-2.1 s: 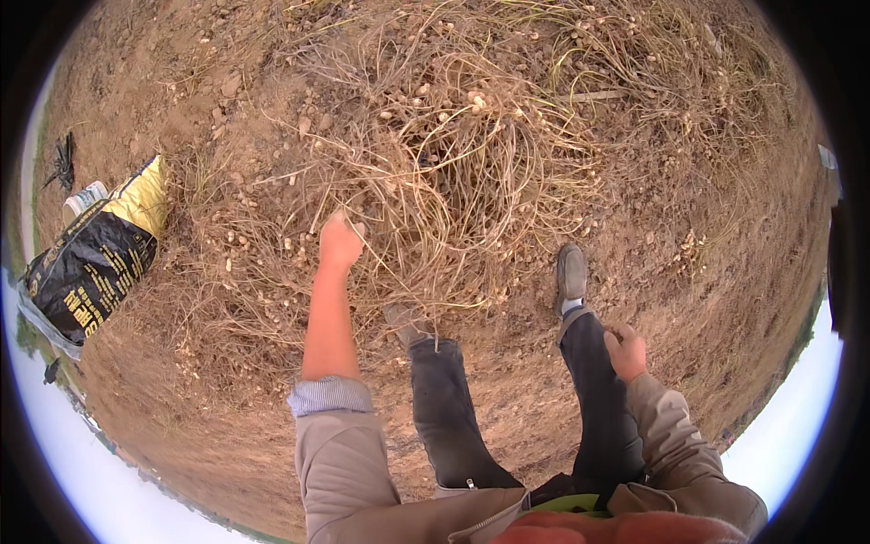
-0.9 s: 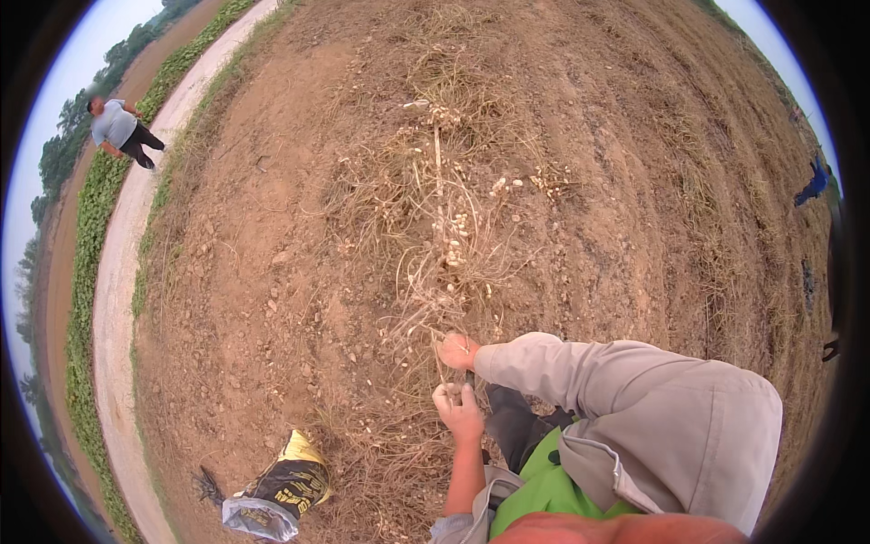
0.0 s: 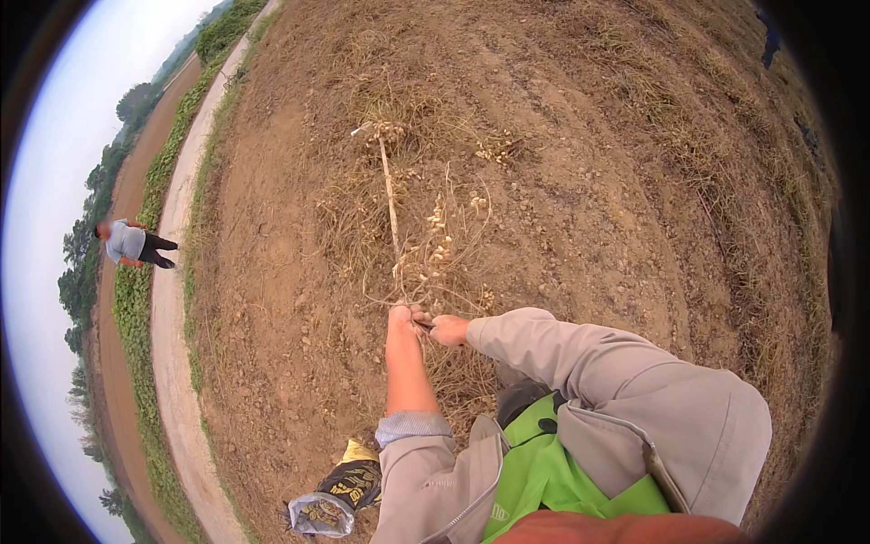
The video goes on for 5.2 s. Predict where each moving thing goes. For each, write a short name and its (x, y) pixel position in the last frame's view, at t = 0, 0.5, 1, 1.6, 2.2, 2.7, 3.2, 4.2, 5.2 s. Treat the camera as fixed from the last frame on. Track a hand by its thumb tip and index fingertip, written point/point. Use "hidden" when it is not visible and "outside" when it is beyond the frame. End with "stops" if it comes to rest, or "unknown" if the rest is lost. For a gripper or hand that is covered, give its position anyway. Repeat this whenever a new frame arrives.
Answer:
black drip irrigation tape: (402, 292) (354, 312) (410, 266) (444, 319) (503, 431) (522, 466) (525, 524) outside (624, 527)
left hand: (401, 298)/(410, 298) (355, 339)/(352, 343) (409, 277)/(405, 289) (437, 342)/(452, 357) (489, 457)/(505, 470) (510, 479)/(525, 494) (510, 538)/(526, 543) outside (642, 515)/(643, 509)
right hand: (428, 332)/(435, 328) (661, 337)/(663, 338) (678, 392)/(675, 395) (660, 459)/(657, 462) (682, 406)/(683, 403) (680, 495)/(679, 496) (686, 484)/(687, 482) outside (679, 522)/(669, 527)

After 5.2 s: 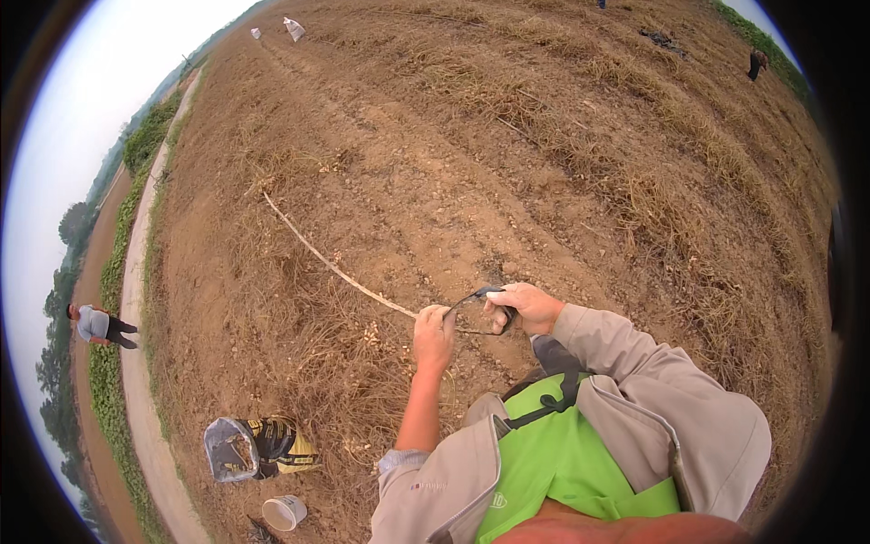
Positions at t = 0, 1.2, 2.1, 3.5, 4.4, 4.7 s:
black drip irrigation tape: (408, 313) (420, 289) (420, 283) (438, 235) (467, 273) (465, 269)
left hand: (451, 315)/(448, 308) (481, 298)/(471, 286) (424, 280)/(431, 304) (435, 243)/(429, 238) (450, 272)/(451, 288) (457, 261)/(456, 272)
right hand: (492, 292)/(490, 309) (538, 191)/(531, 202) (483, 259)/(503, 261) (737, 242)/(735, 270) (466, 273)/(483, 296) (462, 255)/(454, 281)

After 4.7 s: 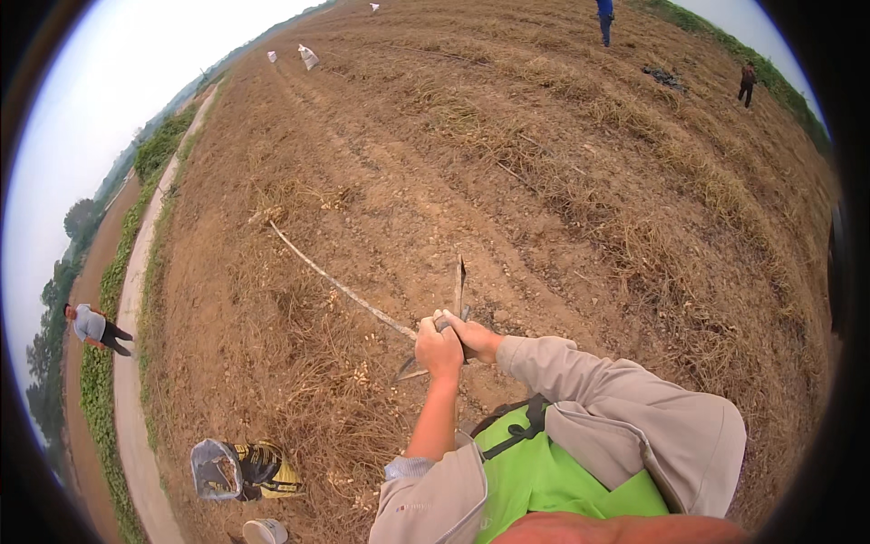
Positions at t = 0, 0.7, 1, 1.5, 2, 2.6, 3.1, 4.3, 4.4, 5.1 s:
black drip irrigation tape: (449, 324) (495, 336) (563, 323) (505, 326) (436, 327) (487, 314) (590, 303) (467, 309) (475, 305) (619, 280)
left hand: (440, 317)/(439, 326) (438, 327)/(438, 313) (415, 294)/(410, 290) (437, 344)/(434, 353) (438, 338)/(429, 342) (447, 317)/(446, 301) (442, 297)/(430, 296) (448, 321)/(442, 309) (447, 317)/(444, 305) (417, 301)/(411, 315)
right hand: (446, 309)/(438, 334) (531, 303)/(533, 322) (681, 295)/(673, 313) (567, 266)/(572, 278) (428, 325)/(429, 341) (508, 291)/(514, 315) (755, 264)/(750, 282) (478, 285)/(476, 306) (488, 283)/(489, 306) (700, 234)/(692, 252)

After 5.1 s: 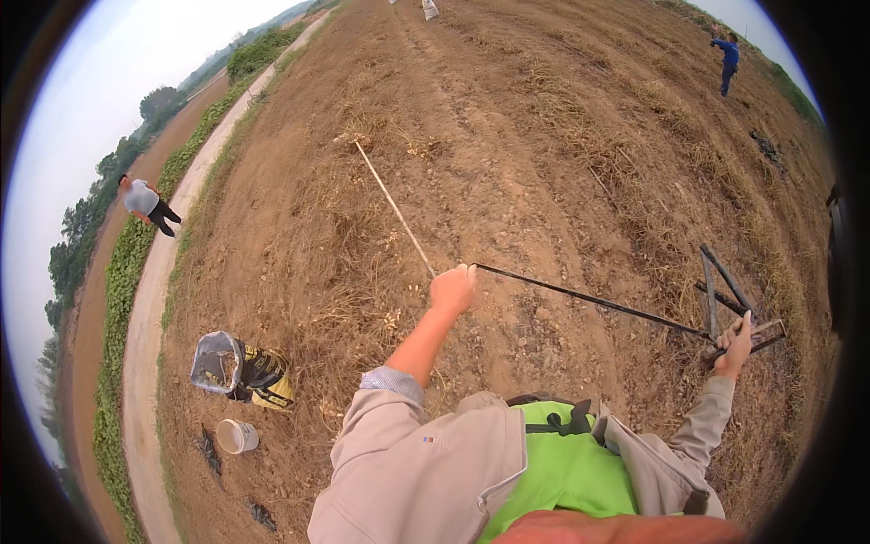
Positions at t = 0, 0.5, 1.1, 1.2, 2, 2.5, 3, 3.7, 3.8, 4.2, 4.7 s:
black drip irrigation tape: (666, 322) (476, 299) (552, 303) (617, 325) (550, 292) (447, 320) (426, 322) (472, 289) (493, 275) (557, 267) (608, 255)
left hand: (475, 267)/(463, 279) (494, 314)/(484, 319) (469, 288)/(470, 278) (464, 276)/(462, 269) (504, 319)/(498, 323) (442, 329)/(444, 330) (443, 347)/(420, 332) (451, 295)/(452, 287) (462, 290)/(466, 284) (474, 249)/(467, 250) (431, 225)/(417, 239)
right hand: (752, 314)/(738, 327) (473, 298)/(468, 312) (573, 301)/(575, 325) (643, 321)/(644, 347) (533, 300)/(534, 300) (446, 357)/(447, 345) (424, 354)/(433, 346) (466, 298)/(469, 309) (493, 274)/(493, 289) (579, 251)/(584, 273) (608, 244)/(613, 263)

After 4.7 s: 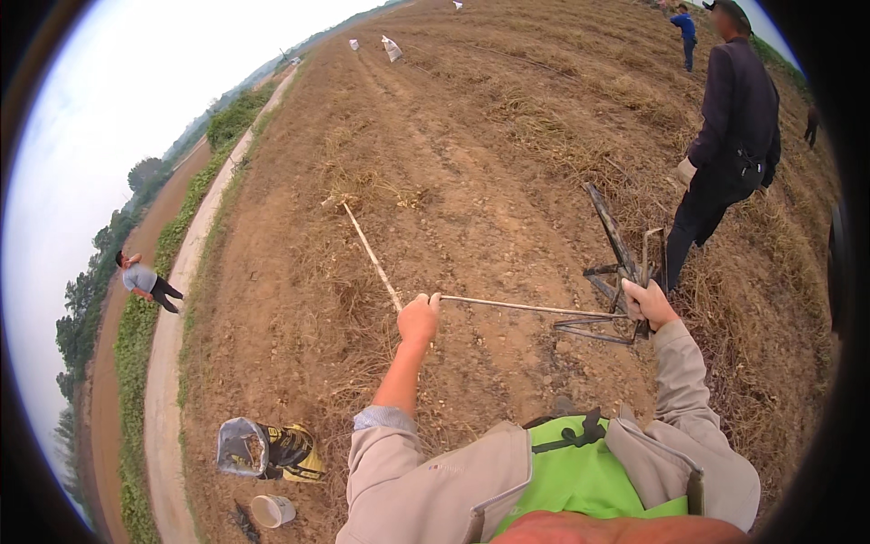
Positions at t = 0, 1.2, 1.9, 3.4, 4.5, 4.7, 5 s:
black drip irrigation tape: (625, 292) (520, 314) (682, 293) (527, 323) (510, 316) (463, 327) (507, 302)
left hand: (438, 293)/(426, 309) (463, 332)/(467, 303) (463, 324)/(454, 331) (481, 341)/(475, 313) (475, 326)/(485, 334) (446, 331)/(450, 332) (490, 335)/(485, 323)
right hand: (624, 281)/(631, 299) (514, 337)/(519, 339) (694, 269)/(691, 290) (516, 338)/(514, 337) (502, 331)/(505, 322) (470, 356)/(470, 353) (496, 313)/(492, 323)

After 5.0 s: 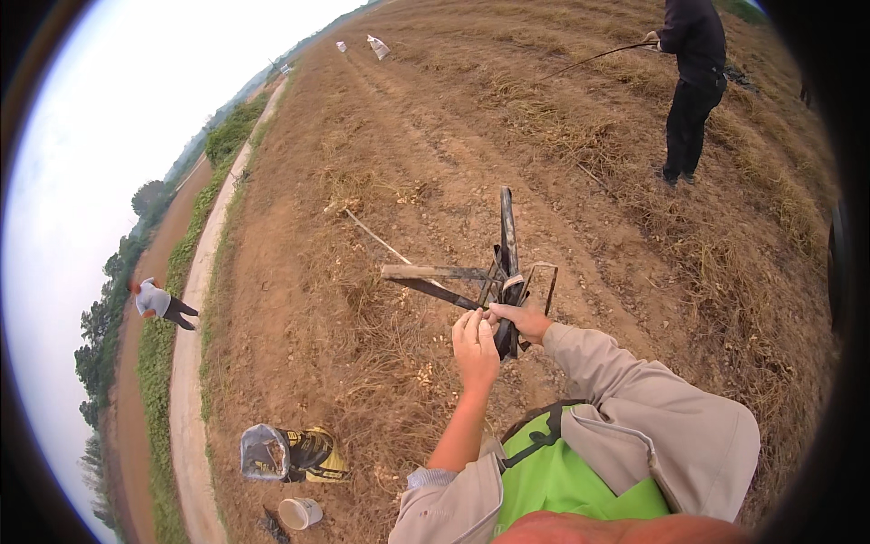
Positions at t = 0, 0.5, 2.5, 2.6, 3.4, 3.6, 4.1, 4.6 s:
black drip irrigation tape: (500, 292) (739, 303) (782, 338) (790, 342) (491, 317) (495, 316) (581, 298) (803, 357)
left hand: (485, 327)/(480, 315) (530, 294)/(519, 263) (533, 308)/(522, 305) (522, 313)/(510, 311) (481, 326)/(472, 321) (491, 333)/(477, 320) (546, 326)/(545, 310) (534, 313)/(525, 306)
right hand: (490, 305)/(488, 314) (762, 305)/(754, 326) (813, 315)/(805, 326) (823, 315)/(817, 319) (484, 320)/(477, 322) (481, 328)/(477, 325) (598, 290)/(583, 300) unknown

